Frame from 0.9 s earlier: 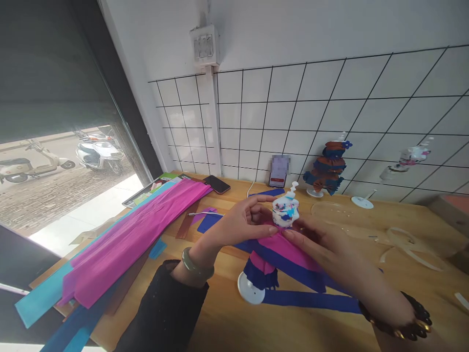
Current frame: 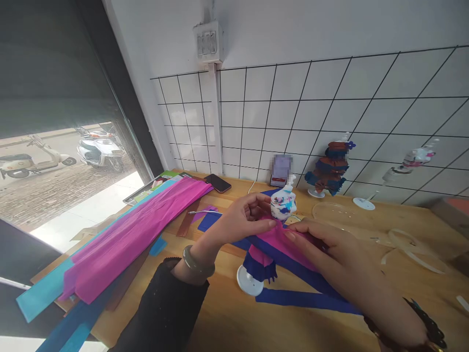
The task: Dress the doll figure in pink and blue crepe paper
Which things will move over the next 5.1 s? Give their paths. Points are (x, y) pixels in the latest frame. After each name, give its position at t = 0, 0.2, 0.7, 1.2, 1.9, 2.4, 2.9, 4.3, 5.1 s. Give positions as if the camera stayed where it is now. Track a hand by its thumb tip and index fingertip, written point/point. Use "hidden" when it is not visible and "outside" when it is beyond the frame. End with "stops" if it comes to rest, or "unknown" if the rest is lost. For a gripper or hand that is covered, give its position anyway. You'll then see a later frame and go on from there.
white doll figure on a stand: (270, 239) (271, 241) (274, 243) (277, 245) (280, 245) (271, 239) (269, 243) (262, 245) (264, 243)
pink crepe paper with blue trim: (290, 249) (292, 252) (294, 252) (296, 251) (297, 248) (287, 234) (275, 223) (268, 250) (283, 249)
left hand: (278, 226)/(277, 207) (280, 228)/(280, 210) (282, 229)/(281, 208) (285, 227)/(280, 206) (288, 226)/(284, 209) (277, 206)/(268, 197) (274, 205)/(266, 201) (280, 220)/(281, 208) (280, 218)/(274, 203)
right hand: (289, 233)/(282, 241) (288, 232)/(283, 240) (287, 229)/(282, 237) (288, 226)/(286, 235) (288, 226)/(291, 236) (288, 230)/(292, 208) (284, 242)/(271, 238) (278, 232)/(270, 217) (282, 229)/(282, 231)

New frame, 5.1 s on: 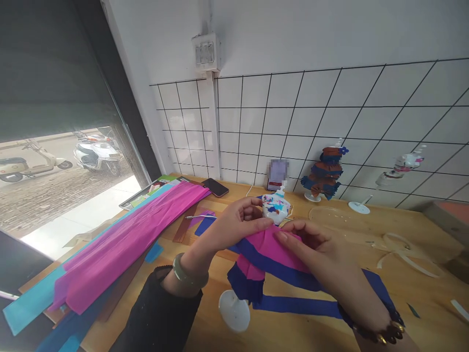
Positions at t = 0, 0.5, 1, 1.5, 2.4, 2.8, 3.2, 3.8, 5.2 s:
pink crepe paper with blue trim: (278, 254) (281, 255) (281, 255) (283, 255) (285, 254) (283, 252) (278, 239) (264, 226) (273, 254)
left hand: (275, 223)/(270, 208) (282, 237)/(275, 211) (275, 228)/(272, 208) (277, 230)/(276, 210) (282, 230)/(279, 211) (280, 227)/(280, 212) (269, 213)/(264, 203) (264, 205)/(254, 201) (276, 227)/(282, 215)
right hand: (277, 234)/(278, 235) (281, 230)/(282, 238) (281, 231)/(279, 235) (283, 236)/(276, 238) (280, 230)/(282, 236) (278, 229)/(280, 235) (277, 232)/(282, 220) (275, 245)/(259, 234) (274, 233)/(281, 245)

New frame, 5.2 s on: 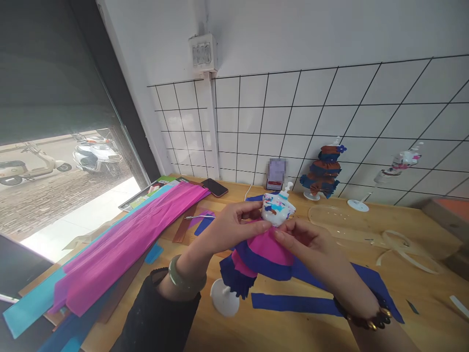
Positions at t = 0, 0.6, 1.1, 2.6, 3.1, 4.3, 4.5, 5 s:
pink crepe paper with blue trim: (271, 253) (279, 250) (277, 249) (282, 250) (281, 250) (278, 252) (280, 252) (280, 256)
right hand: (272, 232)/(280, 244) (277, 230)/(276, 236) (277, 233)/(271, 240) (275, 229)/(276, 233) (273, 229)/(278, 233) (275, 239)/(277, 240) (277, 238)/(270, 243) (278, 242)/(269, 243)

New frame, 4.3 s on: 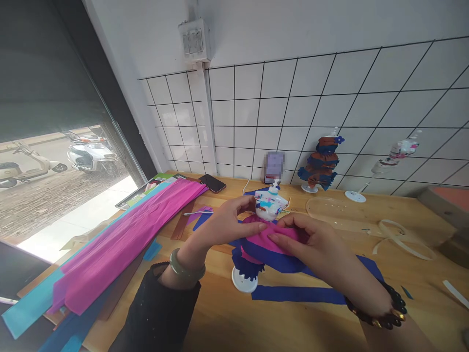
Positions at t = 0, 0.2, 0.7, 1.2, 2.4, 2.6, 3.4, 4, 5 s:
left hand: (270, 228)/(271, 208) (270, 228)/(271, 207) (268, 227)/(269, 211) (272, 227)/(270, 211) (280, 233)/(273, 211) (280, 230)/(274, 212) (271, 229)/(265, 187) (266, 226)/(258, 183) (264, 229)/(262, 184)

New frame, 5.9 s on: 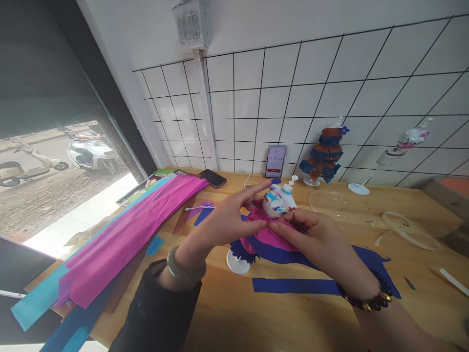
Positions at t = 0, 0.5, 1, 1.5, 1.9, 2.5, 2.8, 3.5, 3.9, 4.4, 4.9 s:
white doll figure on a stand: (261, 229) (260, 229) (260, 228) (257, 224) (255, 230) (258, 237) (255, 232) (267, 242) (267, 241) (266, 239) (266, 243)
pink crepe paper with blue trim: (277, 242) (275, 241) (275, 242) (279, 234) (262, 216) (270, 216) (268, 220) (284, 245) stops
left hand: (268, 224)/(273, 182) (268, 225)/(273, 180) (277, 222)/(273, 181) (270, 212)/(261, 174) (258, 196)/(244, 175) (260, 198)/(244, 176) (260, 200)/(247, 173) (275, 224)/(263, 177) (277, 226)/(267, 176) (273, 224)/(266, 179) (275, 226)/(267, 181)
right hand: (270, 222)/(274, 234) (270, 220)/(277, 233) (271, 224)/(276, 231) (280, 216)/(279, 212) (273, 230)/(261, 220) (273, 239)/(260, 238) (288, 236)/(272, 231) (278, 226)/(282, 236) (278, 224)/(282, 231) (282, 226)/(277, 230) (280, 228)/(278, 231)

